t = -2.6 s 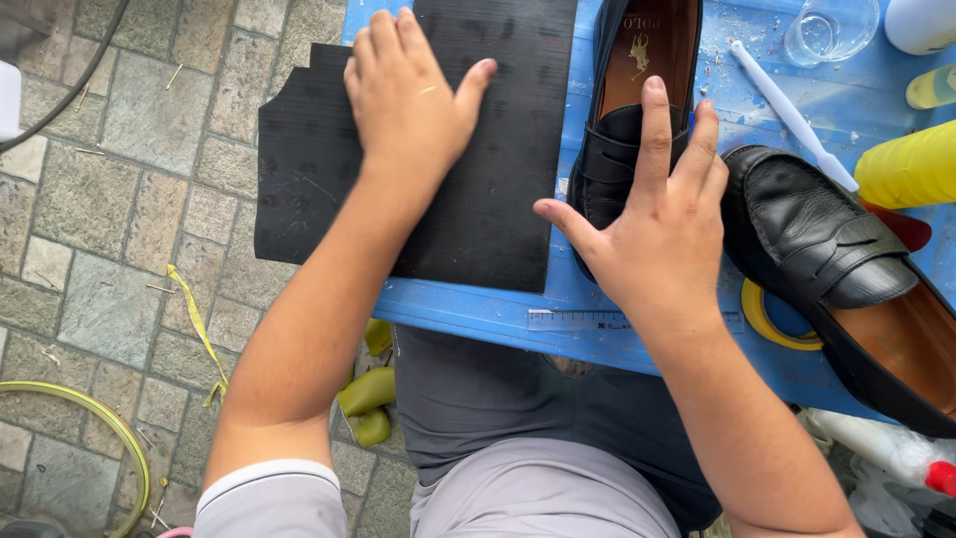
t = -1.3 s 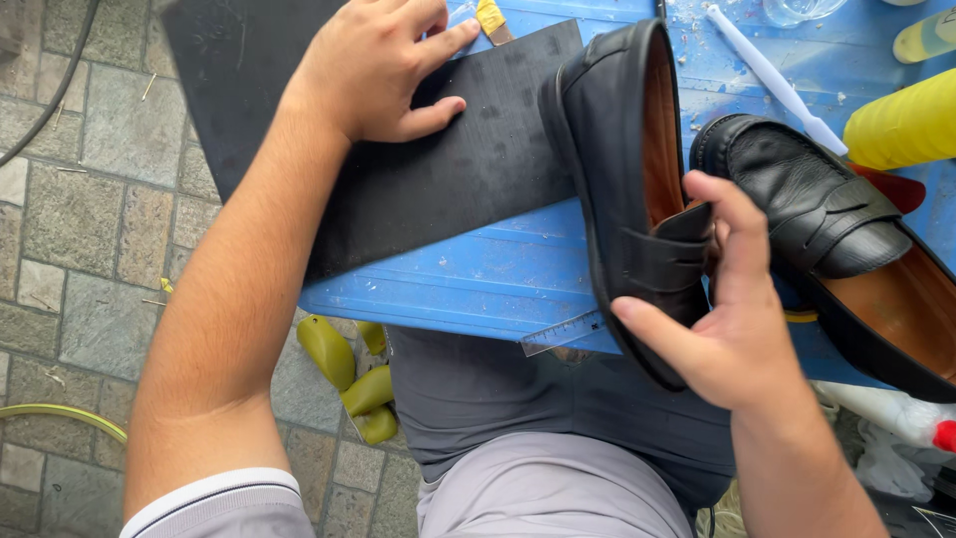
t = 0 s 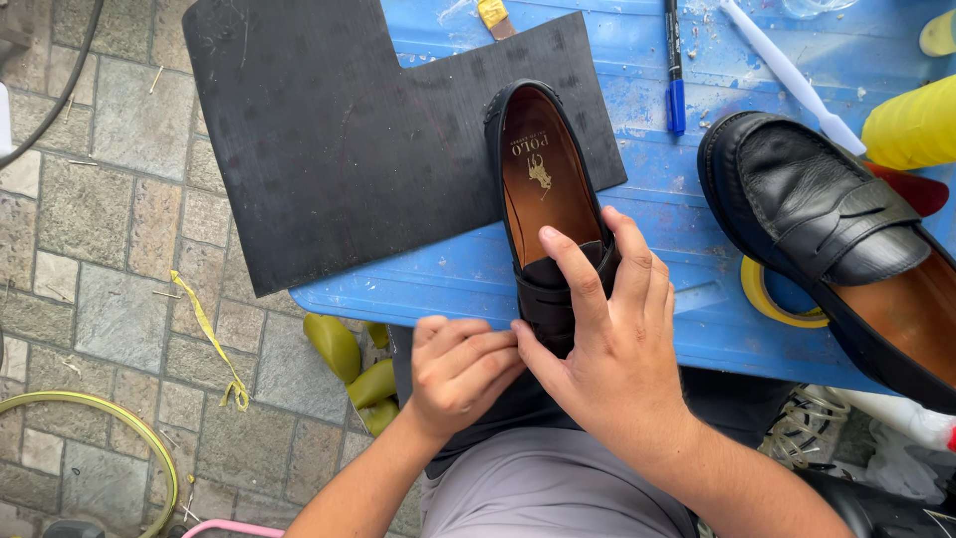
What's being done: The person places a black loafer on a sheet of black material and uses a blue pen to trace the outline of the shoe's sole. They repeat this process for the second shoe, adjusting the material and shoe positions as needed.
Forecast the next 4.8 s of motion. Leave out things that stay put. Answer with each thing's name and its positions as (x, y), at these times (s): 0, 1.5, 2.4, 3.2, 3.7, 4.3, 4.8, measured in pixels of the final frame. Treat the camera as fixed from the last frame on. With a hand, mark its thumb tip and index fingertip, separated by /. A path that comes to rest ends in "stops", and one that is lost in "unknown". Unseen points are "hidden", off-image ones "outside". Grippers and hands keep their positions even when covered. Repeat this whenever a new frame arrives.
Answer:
black leather loafer: (553, 217) (591, 241) (564, 252) (570, 253) (566, 251) stops
left hand: (527, 353)/(517, 346) (436, 3)/(411, 8) (483, 222)/(450, 162) (509, 228)/(453, 161) stops
right hand: (523, 325)/(553, 230) (562, 322)/(625, 254) (542, 329)/(602, 276) (546, 329)/(608, 277) (526, 338)/(594, 270) (522, 339)/(588, 277) (529, 338)/(597, 276)

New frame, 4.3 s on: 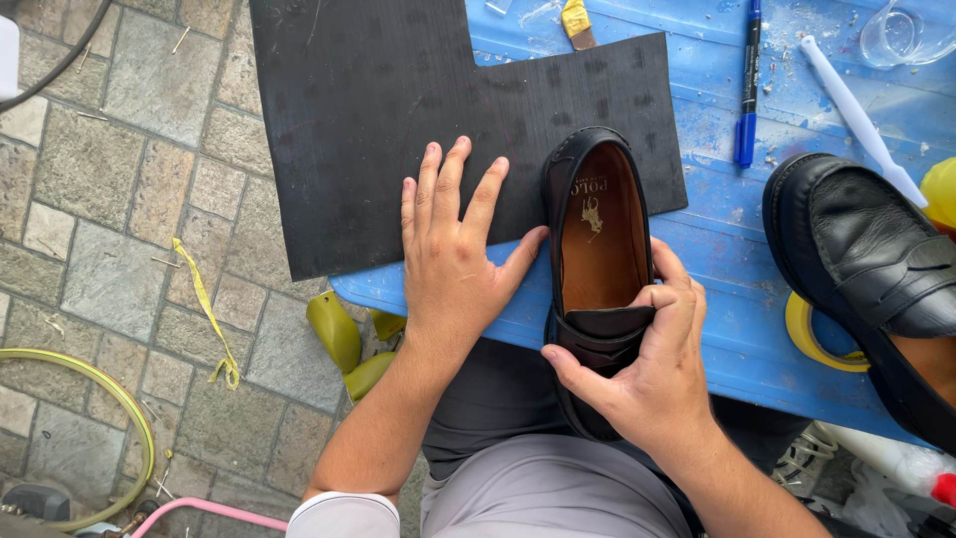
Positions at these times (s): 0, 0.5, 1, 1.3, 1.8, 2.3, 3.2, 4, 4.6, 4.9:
black leather loafer: (600, 276) (605, 275) (630, 265) (624, 258) (608, 264) (594, 274) (571, 288) (591, 280) (595, 272) (595, 272)
blue marker pen: (748, 87) (748, 87) (748, 87) (748, 87) (748, 87) (748, 87) (748, 87) (706, 90) (742, 167) (646, 286)
right hand: (549, 351)/(627, 297) (557, 351)/(636, 297) (593, 331)/(676, 278) (583, 330)/(665, 275) (566, 343)/(641, 284) (842, 293)/(864, 260) (741, 140)/(701, 115) (674, 126)/(679, 87) (745, 219)/(762, 224) (616, 350)/(658, 298)

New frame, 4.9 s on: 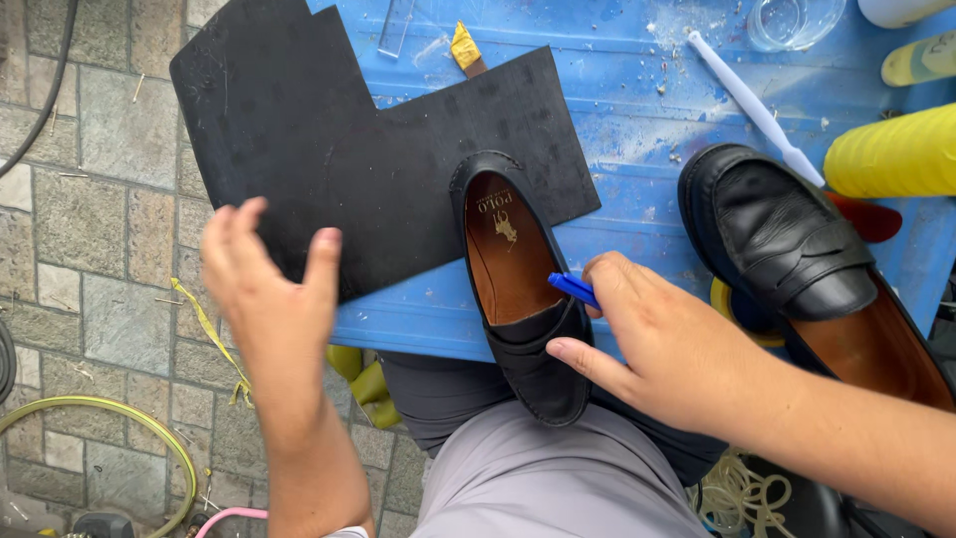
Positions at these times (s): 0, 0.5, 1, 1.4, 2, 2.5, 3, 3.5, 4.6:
black leather loafer: (523, 284) (518, 280) (510, 293) (563, 260) (533, 273) (521, 287) (516, 292) (510, 292) (571, 257)
black rubber sheet: (347, 157) (347, 148) (348, 117) (368, 118) (356, 125) stops
blue marker pen: (577, 290) (564, 266) (578, 349) (630, 318) (574, 396) (576, 413) (571, 429) (576, 393) (639, 316)
left hand: (330, 236)/(253, 199) (274, 252)/(244, 221) (234, 150)/(182, 62) (232, 58)/(200, 6) (431, 294)/(474, 170) (436, 272)/(490, 193) (435, 266)/(491, 198) (438, 262)/(491, 198) (491, 235)/(534, 147)
right hand: (558, 351)/(594, 296) (508, 340)/(575, 234) (549, 374)/(574, 339) (605, 336)/(632, 307) (558, 376)/(597, 364) (541, 390)/(599, 380) (536, 394)/(599, 392) (545, 400)/(590, 366) (592, 350)/(627, 297)

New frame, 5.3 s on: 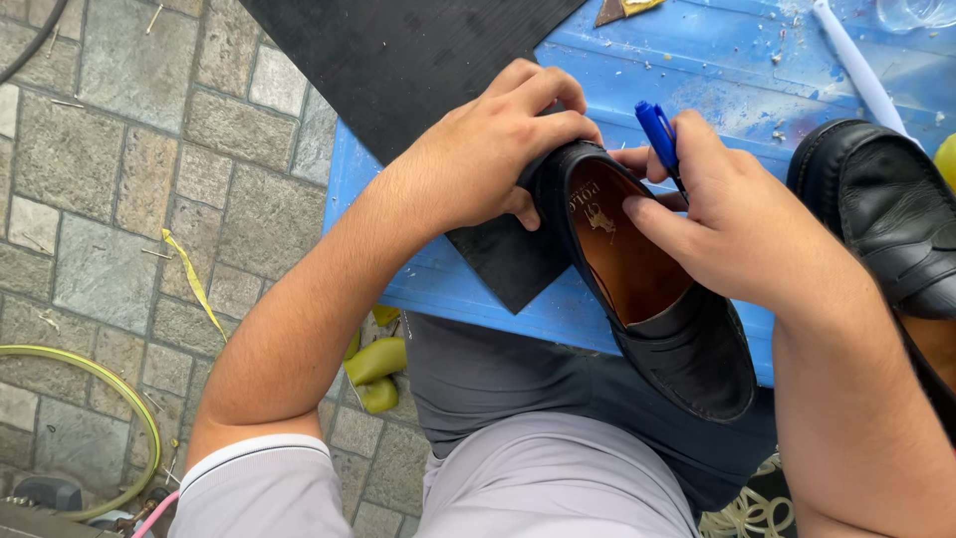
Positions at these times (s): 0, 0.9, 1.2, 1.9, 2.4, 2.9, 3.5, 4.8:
black rubber sheet: (426, 67) (426, 67) (457, 130) (429, 159) stops
blue marker pen: (662, 143) (644, 119) (658, 110) (748, 232) (568, 281) (501, 354) (494, 348) (654, 147)
left hand: (525, 221)/(604, 133) (516, 205)/(568, 108) (496, 245)/(495, 220) (504, 256)/(507, 222) (566, 304)/(577, 282) (488, 378)/(512, 351) (470, 359)/(500, 344) (811, 459)/(754, 384)
right hand: (630, 205)/(652, 155) (622, 197)/(653, 142) (627, 192)/(661, 141) (750, 250)/(718, 229) (596, 317)/(591, 313) (523, 388)/(528, 380) (511, 383)/(511, 357) (678, 163)/(673, 137)

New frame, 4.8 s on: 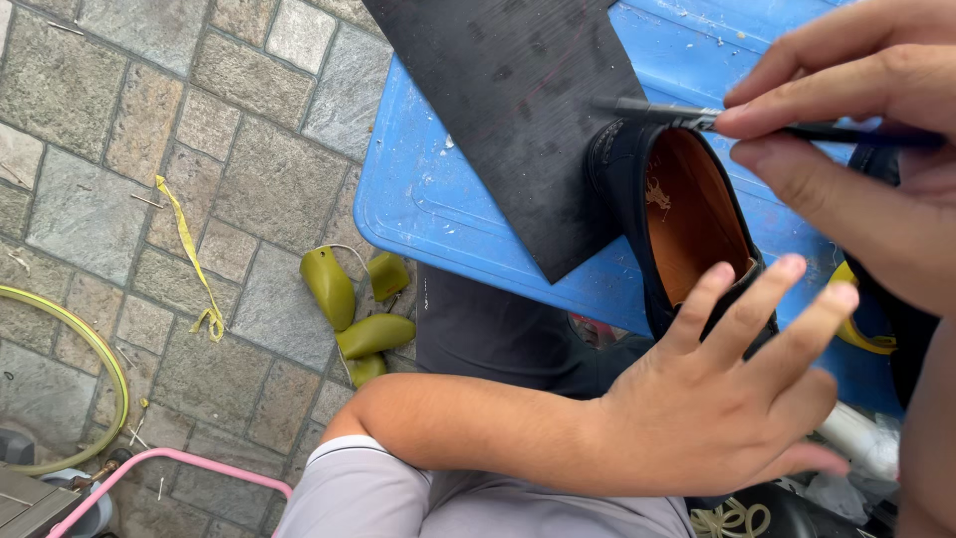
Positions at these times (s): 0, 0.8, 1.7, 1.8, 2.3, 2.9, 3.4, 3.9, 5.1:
black leather loafer: (684, 232) (686, 249) (683, 265) (683, 264) (680, 261) (682, 250) (683, 243) (682, 236) (679, 234)
blue marker pen: (732, 120) (621, 174) (602, 182) (600, 181) (597, 174) (599, 153) (600, 136) (605, 110) (647, 90)
left hand: (840, 457)/(789, 379) (784, 347)/(767, 313) (778, 393)/(744, 307) (780, 397)/(746, 302) (781, 398)/(750, 308) (786, 396)/(757, 296) (787, 393)/(759, 290) stops
right hand: (752, 140)/(760, 107) (624, 218)/(619, 186) (608, 212)/(601, 190) (604, 212)/(601, 192) (601, 206)/(597, 186) (599, 186)/(599, 163) (600, 163)/(597, 141) (600, 138)/(596, 112) (638, 101)/(632, 88)

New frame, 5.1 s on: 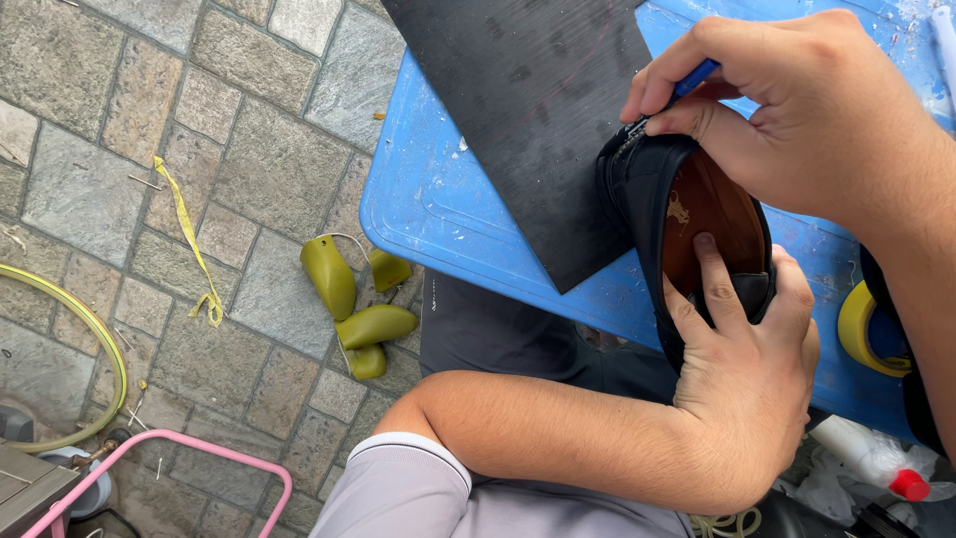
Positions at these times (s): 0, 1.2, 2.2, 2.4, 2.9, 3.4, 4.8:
black leather loafer: (692, 247) (684, 242) (606, 290) (601, 290) (599, 294) (605, 286) (590, 265)
blue marker pen: (669, 99) (716, 96) hidden hidden hidden hidden (669, 309)
left hand: (789, 409)/(774, 302) (783, 415)/(769, 298) (724, 446)/(666, 360) (720, 448)/(662, 361) (717, 449)/(662, 355) (726, 441)/(667, 357) (509, 247)/(458, 267)
right hand: (658, 110)/(653, 97) (715, 93)/(722, 95) (680, 187)/(676, 151) (685, 199)/(684, 156) (681, 220)/(681, 180) (741, 230)/(741, 187) (581, 340)/(659, 258)

